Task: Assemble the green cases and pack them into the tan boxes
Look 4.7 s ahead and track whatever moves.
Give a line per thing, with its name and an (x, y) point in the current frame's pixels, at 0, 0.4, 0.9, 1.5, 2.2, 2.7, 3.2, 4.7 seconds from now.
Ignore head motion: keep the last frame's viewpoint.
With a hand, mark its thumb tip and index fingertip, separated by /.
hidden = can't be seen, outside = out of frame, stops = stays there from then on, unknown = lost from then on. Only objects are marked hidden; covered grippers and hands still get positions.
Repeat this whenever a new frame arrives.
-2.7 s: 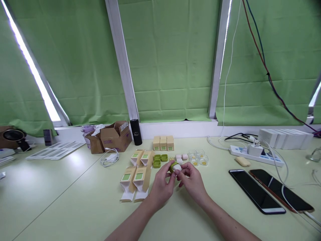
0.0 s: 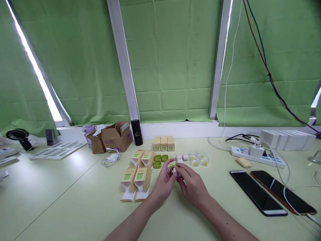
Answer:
green case top with ring: (173, 167) (174, 168) (176, 167) (177, 168) (176, 171) (175, 168) (171, 163) (166, 161)
white cylindrical insert: (177, 171) (178, 172) (177, 171) (178, 164) hidden hidden (174, 167) (170, 165)
clear plastic case cover with yellow sticker: (204, 162) (204, 162) (204, 162) (204, 162) (204, 162) (204, 162) (203, 161) (183, 170)
left hand: (178, 171)/(176, 159) (178, 172)/(176, 160) (178, 175)/(177, 163) (173, 168)/(176, 163) (174, 175)/(178, 165) (177, 172)/(176, 165) (172, 164)/(173, 164) (168, 161)/(169, 163)
right hand: (181, 175)/(174, 169) (182, 176)/(175, 169) (180, 177)/(177, 165) (180, 171)/(181, 162) (180, 166)/(178, 169) (183, 163)/(181, 173) (200, 159)/(199, 157) (189, 167)/(186, 160)

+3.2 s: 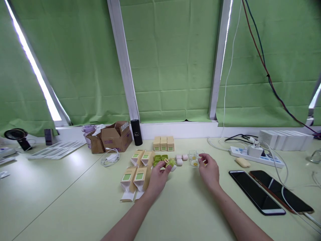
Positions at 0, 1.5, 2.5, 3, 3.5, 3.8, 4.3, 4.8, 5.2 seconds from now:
clear plastic case cover with yellow sticker: (203, 161) (183, 170) (178, 170) (175, 171) stops
right hand: (200, 159)/(199, 157) (189, 167)/(186, 159) (177, 177)/(180, 162) (176, 175)/(179, 165) stops

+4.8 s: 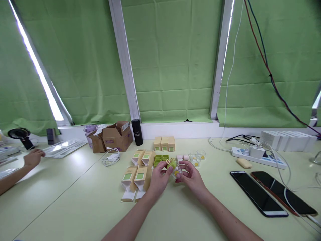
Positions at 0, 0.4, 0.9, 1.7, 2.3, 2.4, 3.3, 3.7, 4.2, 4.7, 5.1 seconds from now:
green case top with ring: (172, 164) (173, 165) (173, 167) (176, 165) (176, 165) (177, 165) (181, 162) (180, 162) (178, 165) (176, 168) (175, 170)
clear plastic case cover with yellow sticker: (177, 171) (176, 171) (176, 175) (177, 170) (178, 170) (178, 169) (184, 166) (183, 166) (180, 169) (179, 170) (177, 174)
left hand: (173, 166)/(174, 164) (174, 167)/(175, 165) (174, 168)/(176, 167) (173, 168)/(172, 162) (176, 173)/(174, 162) (175, 173)/(174, 162) (170, 166)/(170, 160) (170, 166)/(171, 162) (174, 171)/(172, 161) (176, 176)/(174, 161) (175, 178)/(175, 166)
right hand: (177, 174)/(180, 164) (177, 175)/(180, 164) (177, 179)/(177, 163) (180, 173)/(179, 161) (181, 171)/(179, 161) (181, 171)/(180, 161) (189, 164)/(183, 161) (189, 164)/(183, 160) (182, 172)/(186, 158) (179, 175)/(185, 158) (187, 178)/(186, 159)

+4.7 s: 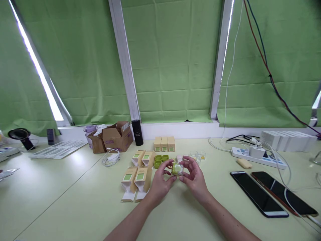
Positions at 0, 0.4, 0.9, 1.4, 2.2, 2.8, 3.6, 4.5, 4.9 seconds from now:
green case top with ring: (176, 169) (175, 171) (177, 175) stops
clear plastic case cover with yellow sticker: (179, 171) (177, 174) (177, 181) stops
tan box with green label: (143, 181) (143, 181) (143, 181) (143, 181) (148, 174) (156, 173) (183, 160) (179, 177) (171, 173)
left hand: (176, 176)/(174, 162) (176, 178)/(175, 167) (177, 183)/(176, 172) (177, 184)/(176, 171) (148, 179)/(144, 174) (150, 180)/(152, 168) (176, 175)/(179, 166) (165, 174)/(171, 179) (174, 181)/(166, 168)
right hand: (179, 176)/(185, 158) (188, 178)/(186, 159) (190, 174)/(189, 159) (191, 173)/(190, 159) (189, 167)/(188, 161) (188, 166)/(188, 161) (183, 168)/(186, 160) (189, 169)/(189, 158) (188, 169)/(187, 159)

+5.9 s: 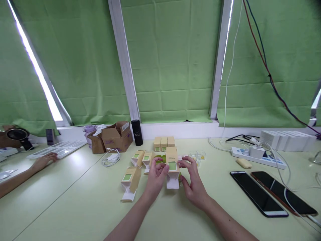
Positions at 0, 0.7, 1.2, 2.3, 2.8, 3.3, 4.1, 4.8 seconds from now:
left hand: (168, 164)/(163, 161) (168, 170)/(165, 160) (172, 173)/(170, 163) (172, 172)/(171, 164) (174, 173)/(171, 165) (171, 179)/(173, 163) (176, 179)/(172, 160) (173, 176)/(169, 162)

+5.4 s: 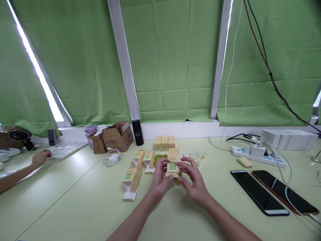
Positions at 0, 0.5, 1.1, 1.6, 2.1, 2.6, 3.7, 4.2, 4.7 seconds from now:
green case top with ring: (177, 180) (177, 180) (177, 180) (177, 180) (177, 180) (177, 180) (183, 171) stops
clear plastic case cover with yellow sticker: (178, 184) (178, 184) (178, 184) (178, 184) (178, 184) (178, 184) (182, 177) stops
tan box with green label: (173, 165) (174, 164) (174, 163) (174, 162) (173, 157) (169, 160) (169, 170) (172, 175) (172, 176)
left hand: (173, 175)/(168, 162) (174, 174)/(171, 161) (174, 171)/(171, 163) (172, 172)/(172, 162) (171, 171)/(170, 160) (171, 169)/(164, 157) (167, 176)/(165, 164) (170, 174)/(164, 162) (168, 171)/(169, 175)
right hand: (180, 176)/(177, 164) (179, 175)/(177, 164) (180, 173)/(177, 165) (181, 172)/(177, 164) (178, 176)/(175, 164) (178, 180)/(176, 161) (186, 179)/(182, 167) (187, 176)/(184, 167) (187, 175)/(184, 167)

